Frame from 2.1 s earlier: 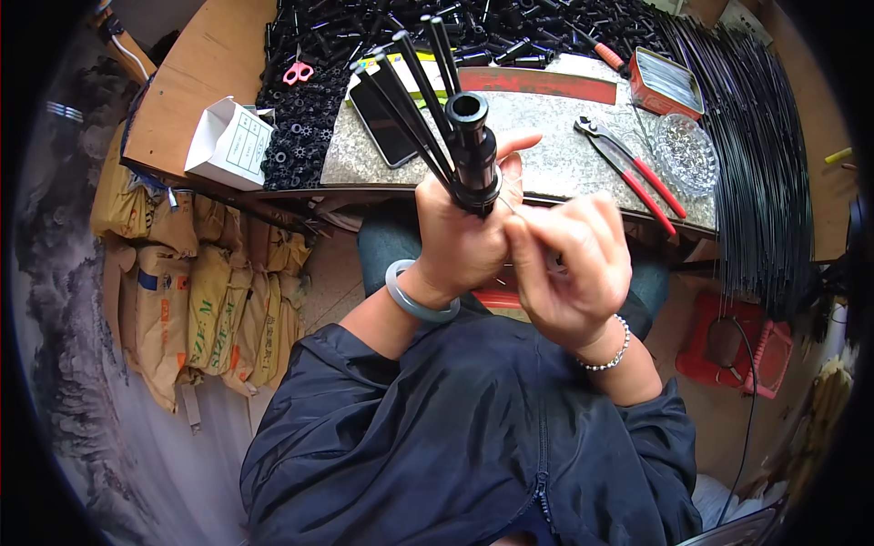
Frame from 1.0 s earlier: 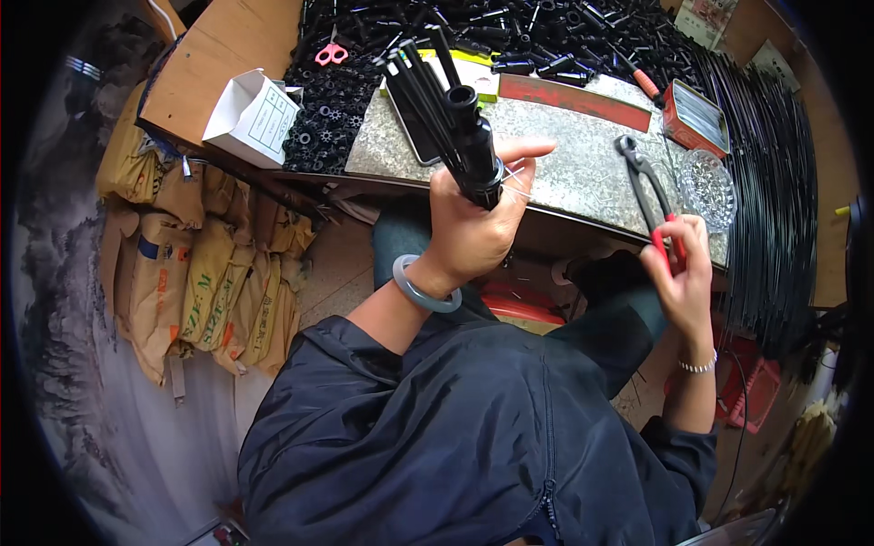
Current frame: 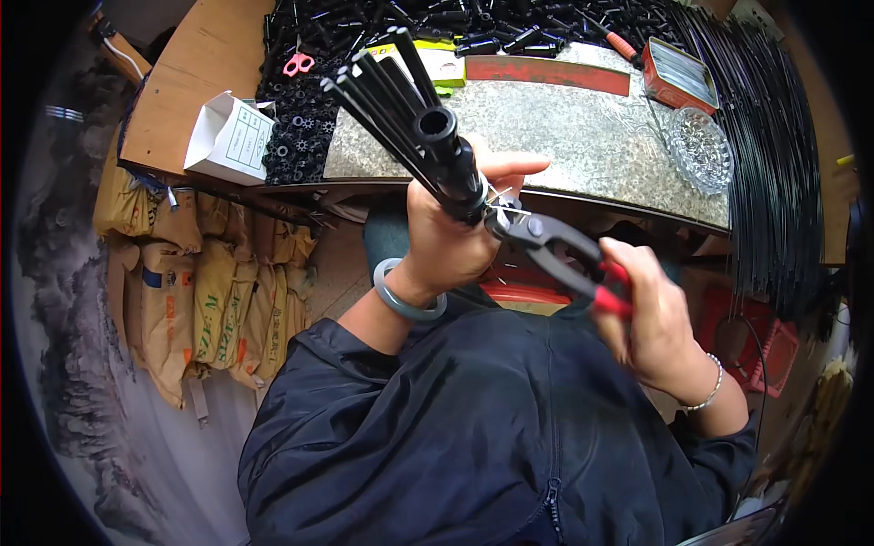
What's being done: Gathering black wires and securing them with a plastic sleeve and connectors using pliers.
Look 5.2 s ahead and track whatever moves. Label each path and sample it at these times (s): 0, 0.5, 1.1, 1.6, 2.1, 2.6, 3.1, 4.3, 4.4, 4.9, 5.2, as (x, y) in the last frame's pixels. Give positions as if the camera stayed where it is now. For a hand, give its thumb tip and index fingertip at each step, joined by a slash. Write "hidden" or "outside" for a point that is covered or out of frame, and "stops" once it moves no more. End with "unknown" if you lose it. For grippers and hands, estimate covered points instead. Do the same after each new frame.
black rib bundle with plastic sleeve: (455, 184) (463, 187) (467, 186) (452, 155) (510, 193) (485, 173) (492, 179) (477, 186) (475, 188) (489, 188) (494, 183)
red-handled pliers: (563, 255) (566, 286) (575, 254) (625, 200) (605, 175) (640, 154) (637, 139) (575, 288) (578, 252) (579, 289) (574, 254)
left hand: (520, 185)/(536, 163) (526, 192)/(546, 177) (526, 190)/(551, 177) (529, 171)/(537, 138) (568, 208)/(566, 167) (542, 173)/(555, 157) (545, 182)/(556, 165) (529, 190)/(546, 174) (525, 190)/(543, 173) (547, 203)/(555, 167) (542, 186)/(556, 169)
right hand: (601, 314)/(604, 255) (595, 356)/(574, 314) (613, 300)/(613, 286) (613, 275)/(624, 267) (525, 235)/(539, 203) (552, 255)/(578, 229) (564, 245)/(577, 211) (593, 381)/(604, 336) (603, 294)/(620, 242) (590, 384)/(566, 325) (596, 309)/(577, 242)

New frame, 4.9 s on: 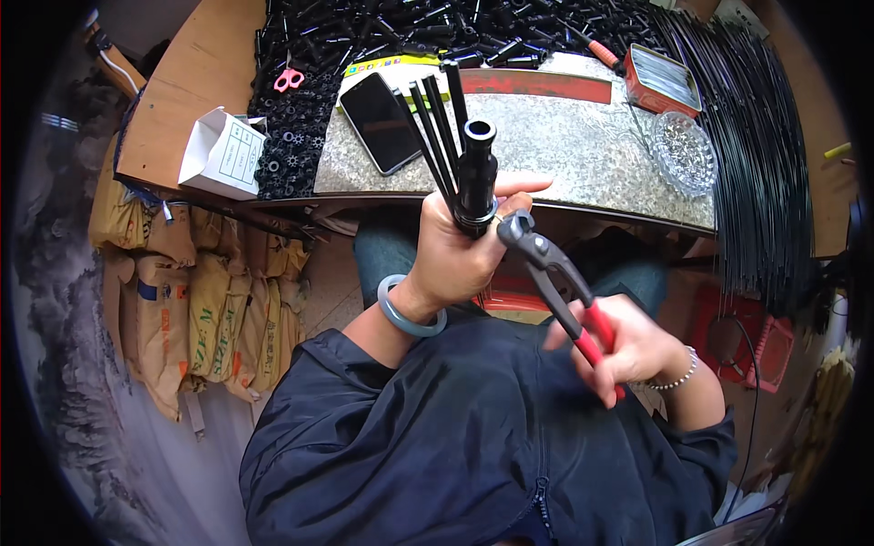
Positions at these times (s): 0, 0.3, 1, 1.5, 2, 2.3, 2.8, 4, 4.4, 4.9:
black rib bundle with plastic sleeve: (472, 199) (477, 194) (485, 192) (491, 196) (454, 189) (480, 190) (490, 196) (463, 201) (500, 197) (519, 214)
red-handled pliers: (563, 293) (556, 260) (561, 255) (567, 258) (647, 159) (675, 134) (566, 277) (669, 140) (686, 132) (536, 325)
left hand: (528, 212)/(537, 177) (523, 195)/(538, 178) (531, 193)/(546, 175) (534, 197)/(547, 178) (509, 187)/(519, 167) (532, 188)/(540, 164) (537, 195)/(546, 172) (522, 199)/(528, 171) (547, 199)/(556, 175) (556, 218)/(566, 190)
right hand: (578, 386)/(553, 330) (582, 313)/(560, 248) (570, 294)/(556, 292) (579, 297)/(559, 283) (658, 181)/(664, 180) (674, 164)/(672, 166) (577, 317)/(552, 279) (683, 156)/(695, 157) (697, 152)/(702, 148) (540, 234)/(555, 227)

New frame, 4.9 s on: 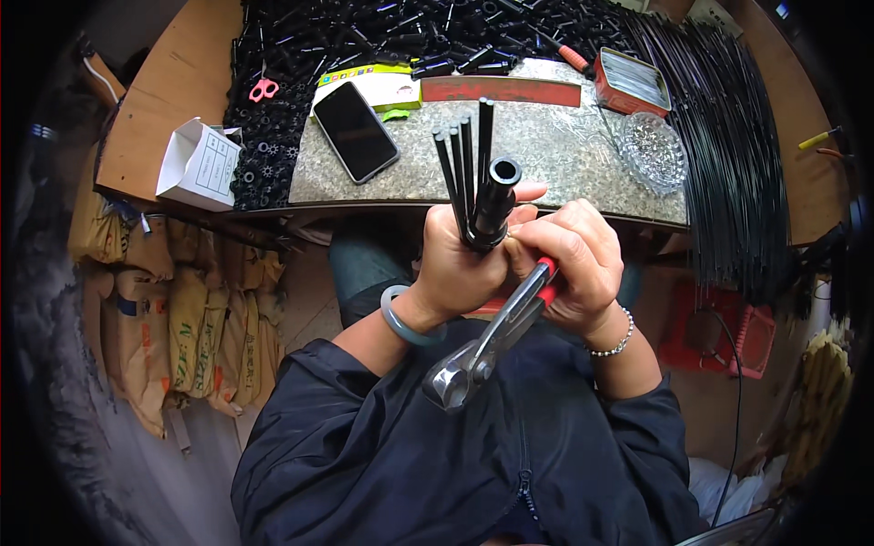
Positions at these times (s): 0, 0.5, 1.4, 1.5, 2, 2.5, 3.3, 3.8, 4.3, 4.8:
black rib bundle with plastic sleeve: (486, 218) (458, 204) (461, 190) (464, 196) (464, 203) (470, 204) (426, 175) (441, 177) (438, 173) (432, 174)
red-handled pliers: (508, 325) (517, 305) (520, 309) (515, 331) (502, 331) (499, 322) (527, 242) (543, 245) (530, 242) (540, 224)
left hand: (523, 220)/(532, 192) (515, 220)/(521, 223) (516, 196)/(518, 201) (514, 194)/(525, 185) (513, 206)/(527, 186) (516, 214)/(529, 189) (478, 166)/(495, 151) (494, 178)/(510, 167) (488, 171)/(500, 162) (473, 177)/(489, 162)
right hand: (507, 236)/(521, 229) (519, 233)/(532, 220) (522, 215)/(534, 211) (510, 221)/(524, 216) (486, 234)/(500, 213) (486, 238)/(499, 212) (543, 293)/(527, 260) (558, 288)/(532, 242) (539, 275)/(523, 268) (554, 266)/(568, 270)

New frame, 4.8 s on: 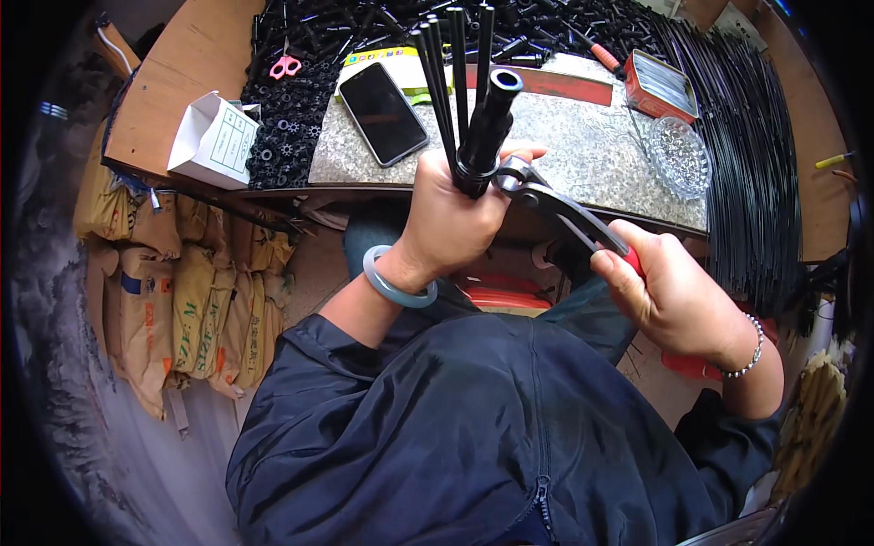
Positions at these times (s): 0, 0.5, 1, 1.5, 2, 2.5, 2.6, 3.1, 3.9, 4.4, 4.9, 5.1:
black rib bundle with plastic sleeve: (474, 161) (383, 156) (590, 305) (582, 263) (568, 242) (562, 239) (561, 240) (559, 241) (586, 247) (592, 258) stops
red-handled pliers: (575, 221) (587, 159) (606, 171) stops
black notched plastic ring: hidden hidden hidden hidden (369, 54) (625, 125) (620, 120) (623, 135) (625, 176) (627, 200) (609, 170) (603, 171)
left hand: (516, 168)/(533, 154) (438, 126)/(461, 98) (484, 254)/(532, 284) (323, 133)/(315, 120) (363, 57)/(373, 36) (595, 109)/(627, 87) (592, 109)/(623, 91) (600, 140)/(622, 105) (604, 212)/(627, 155) (597, 233)/(628, 150) (601, 193)/(628, 136) (602, 203)/(624, 147)
right hand: (593, 265)/(603, 270) (606, 191)/(614, 155) (713, 378)/(672, 325) (553, 277)/(561, 258) (563, 259)/(542, 257) (564, 243)/(543, 244) (563, 241)/(537, 243) (556, 243)/(532, 242) (609, 224)/(574, 208) (602, 247)/(567, 221) (573, 221)/(589, 223) (593, 232)/(603, 212)

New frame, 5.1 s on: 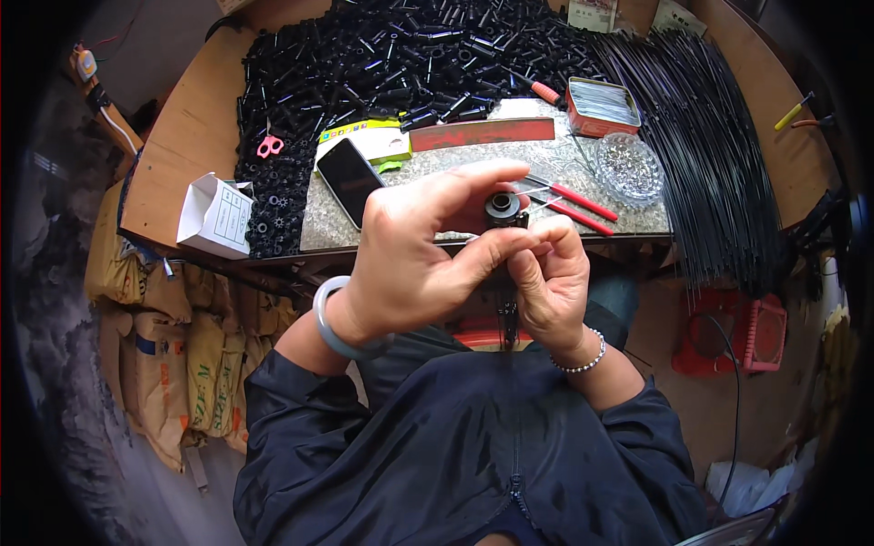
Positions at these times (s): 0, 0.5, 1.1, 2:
black rib bundle with plastic sleeve: (508, 280) (497, 227) (450, 264) (411, 238)
black notched plastic ring: (503, 206) (488, 185) (441, 244) (409, 218)
left hand: (509, 232)/(515, 182) (518, 221)/(503, 107) (496, 232)/(513, 220) (436, 195)/(450, 183)
right hand: (514, 257)/(523, 239) (488, 260)/(472, 258) (471, 298)/(470, 245) (566, 250)/(571, 224)

